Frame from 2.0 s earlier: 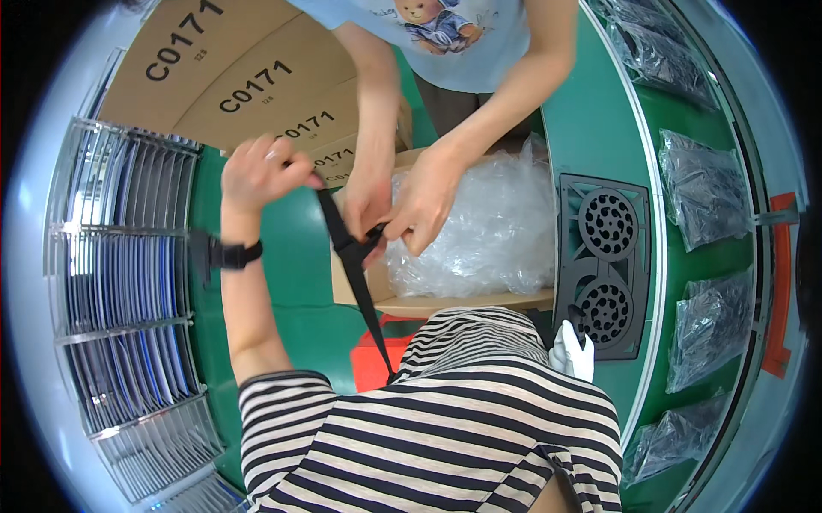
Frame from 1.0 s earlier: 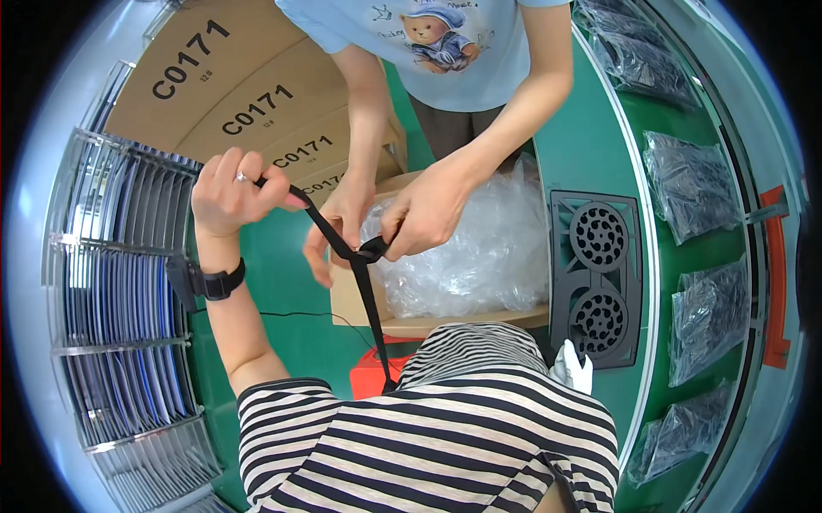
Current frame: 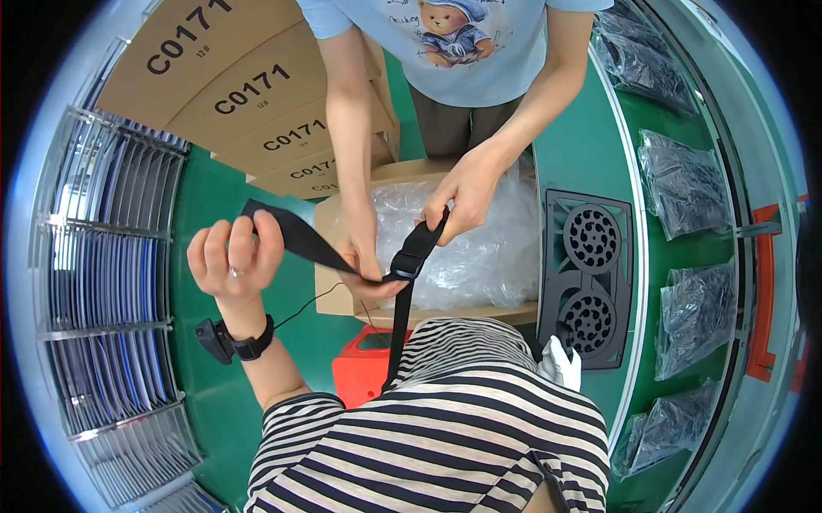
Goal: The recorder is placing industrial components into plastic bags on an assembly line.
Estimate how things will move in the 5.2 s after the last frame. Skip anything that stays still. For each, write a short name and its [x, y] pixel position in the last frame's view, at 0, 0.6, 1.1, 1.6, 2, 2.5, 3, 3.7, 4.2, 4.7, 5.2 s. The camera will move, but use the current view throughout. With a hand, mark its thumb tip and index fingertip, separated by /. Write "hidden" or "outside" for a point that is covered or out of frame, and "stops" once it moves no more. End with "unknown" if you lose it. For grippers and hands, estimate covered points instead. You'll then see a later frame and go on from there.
left hand: [242, 218]/[261, 213] [365, 309]/[371, 241] [374, 303]/[383, 275] [384, 307]/[389, 273] [405, 315]/[399, 285] [425, 334]/[418, 301] [435, 362]/[425, 341] [531, 372]/[518, 365] [500, 372]/[495, 355] [509, 390]/[511, 371] [509, 402]/[514, 371]
right hand: [552, 338]/[549, 353] [548, 341]/[546, 358] [551, 352]/[549, 364] [533, 337]/[525, 347] [552, 336]/[552, 350] [557, 339]/[554, 353] [561, 345]/[558, 360] [577, 353]/[572, 368] [571, 371]/[554, 385] [538, 387]/[531, 389] [541, 391]/[531, 396]

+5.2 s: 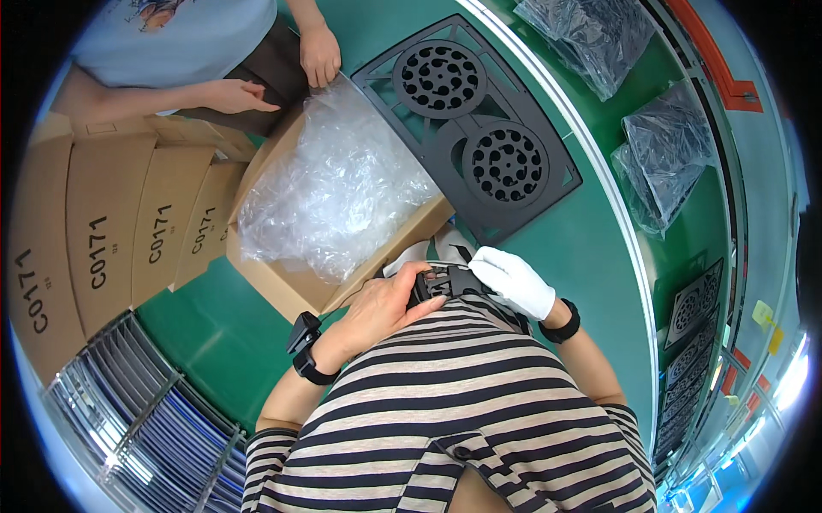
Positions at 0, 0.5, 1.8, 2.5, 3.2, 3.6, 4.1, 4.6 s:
left hand: [439, 303]/[426, 265] [451, 317]/[438, 280] [463, 326]/[448, 290] [445, 303]/[435, 267] [377, 317]/[379, 297] [433, 317]/[428, 304] [487, 272]/[475, 265] [467, 217]/[467, 216]
right hand: [472, 268]/[471, 276] [476, 282]/[474, 276] [486, 285]/[475, 291] [474, 303]/[471, 296] [524, 321]/[526, 294] [508, 393]/[511, 385] [558, 333]/[556, 327] [544, 282]/[563, 250]

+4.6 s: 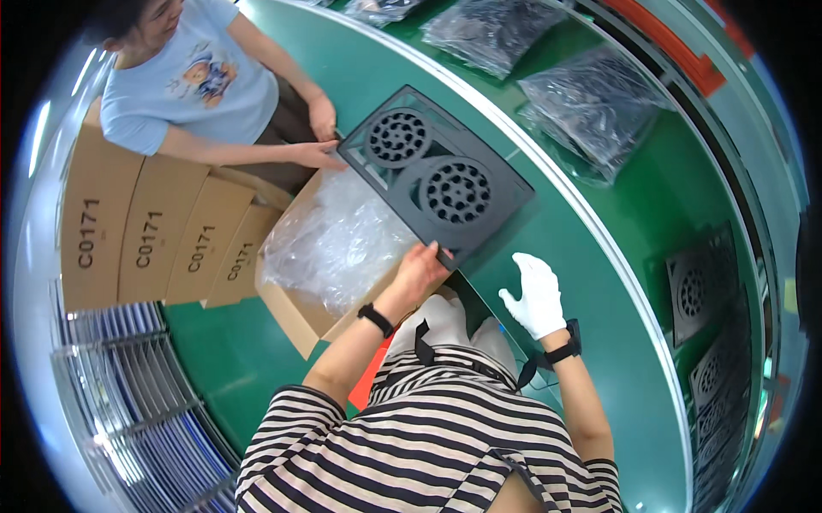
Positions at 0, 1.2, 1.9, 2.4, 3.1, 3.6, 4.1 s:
black plastic panel with two round grilles: [433, 171] [430, 175] [643, 297] [620, 333] [613, 357] [617, 342] [624, 299]
bunch of clear plastic bags: [334, 241] [335, 236] [452, 120] [471, 44] [514, 107] [495, 92] [483, 105]
left hand: [433, 243]/[437, 245] [335, 252]/[325, 247] [461, 138]/[470, 115] outside [476, 42]/[436, 23] outside [402, 75]/[409, 82]
right hand: [507, 294]/[519, 258] [502, 220]/[501, 209] [648, 384]/[641, 367] [622, 419]/[614, 402] [598, 439]/[591, 425] [608, 426]/[606, 414] [626, 387]/[622, 370]

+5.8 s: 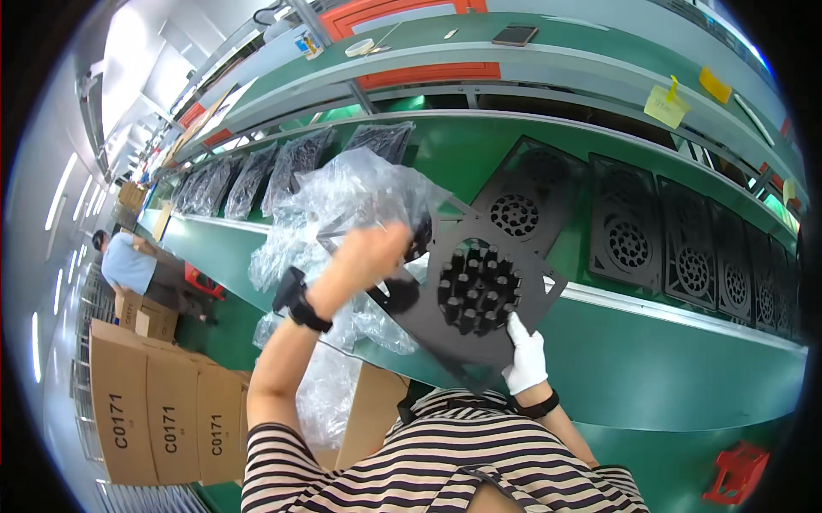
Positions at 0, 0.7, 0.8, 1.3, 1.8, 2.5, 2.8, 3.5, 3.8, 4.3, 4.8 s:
black plastic panel with two round grilles: [443, 276] [499, 232] [485, 212] [525, 203] [486, 153] [410, 178] stops
black plastic panel with two round grilles: [529, 195] [529, 195] [529, 195] [529, 195] [529, 195] [529, 195] [529, 195] [529, 195] [504, 194] [530, 188] [597, 285]
clear plastic bag: [372, 199] [472, 176] [461, 189] [522, 189] [490, 143] [419, 173] stops
clear plastic bag: hidden hidden hidden hidden hidden hidden [401, 280] [394, 324] [398, 322] [388, 303] [410, 316]
bunch of clear plastic bags: [308, 244] [308, 244] [308, 244] [308, 244] [308, 244] [324, 250] [313, 254] [317, 249] stops
left hand: [400, 241]/[393, 242] [432, 289]/[438, 287] [463, 321]/[472, 322] [426, 295]/[432, 295] [412, 322]/[397, 299] [320, 302]/[326, 298] [337, 306]/[354, 301] [286, 255]/[272, 252] [425, 348]/[390, 331] [394, 339]/[382, 331] [375, 318]/[368, 325]
right hand: [511, 315]/[507, 306] [489, 316]/[494, 290] [498, 305]/[499, 285] [511, 263]/[505, 250] [473, 208]/[488, 193] [426, 234]/[428, 213] [409, 248]/[394, 249] [469, 294]/[470, 286] [497, 262]/[506, 225] [561, 217]/[551, 193] [691, 326]/[673, 317]

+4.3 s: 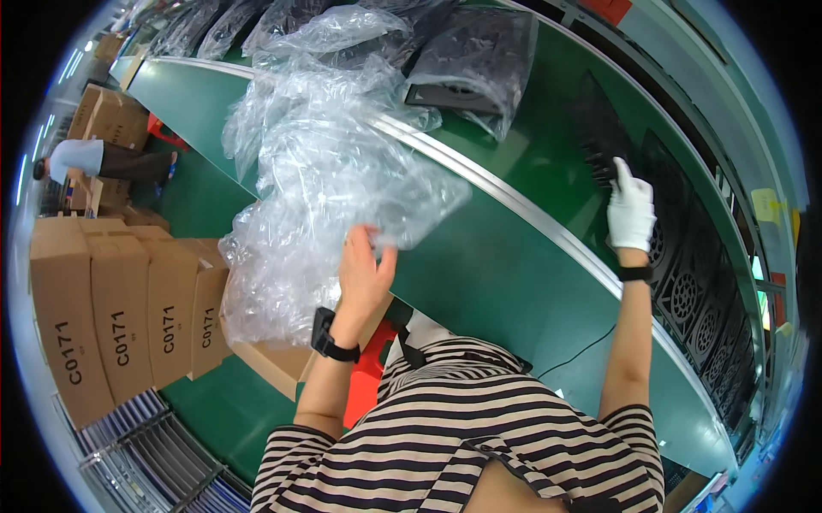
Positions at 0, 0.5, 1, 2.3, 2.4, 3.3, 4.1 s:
black plastic panel with two round grilles: [604, 144] [607, 255] [487, 268] [562, 185] [557, 190] [552, 127] [587, 150]
clear plastic bag: [392, 199] [418, 227] [398, 223] [580, 124] [579, 130] [543, 79] [604, 135]
left hand: [389, 246]/[375, 231] [377, 221]/[365, 226] [387, 265]/[381, 265] [570, 245]/[574, 241] [561, 209]/[566, 207] [482, 157]/[485, 154] [609, 243]/[599, 239]
right hand: [619, 192]/[623, 164] [671, 367]/[661, 347] [593, 326]/[575, 318] [562, 304]/[565, 279] [557, 297]/[562, 275] [531, 185]/[535, 173] [561, 226]/[556, 213]

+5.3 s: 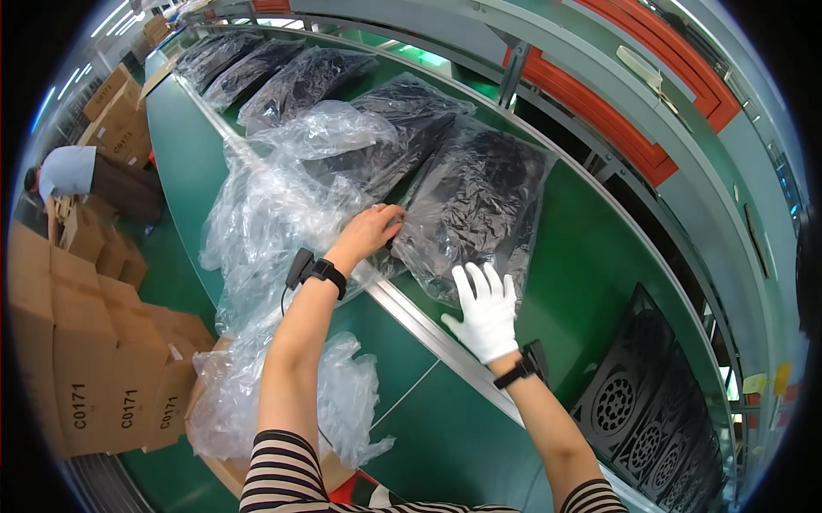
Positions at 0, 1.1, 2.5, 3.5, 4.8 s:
bunch of clear plastic bags: [283, 205] [283, 205] [283, 205] [389, 314] [218, 318]
left hand: [399, 221]/[398, 211] [379, 201]/[381, 201] [400, 210]/[395, 200] [470, 300]/[469, 282] unknown
right hand: [454, 312]/[464, 273] [483, 247]/[480, 241] [444, 315]/[437, 315] [492, 406]/[490, 366] [467, 412]/[475, 390]

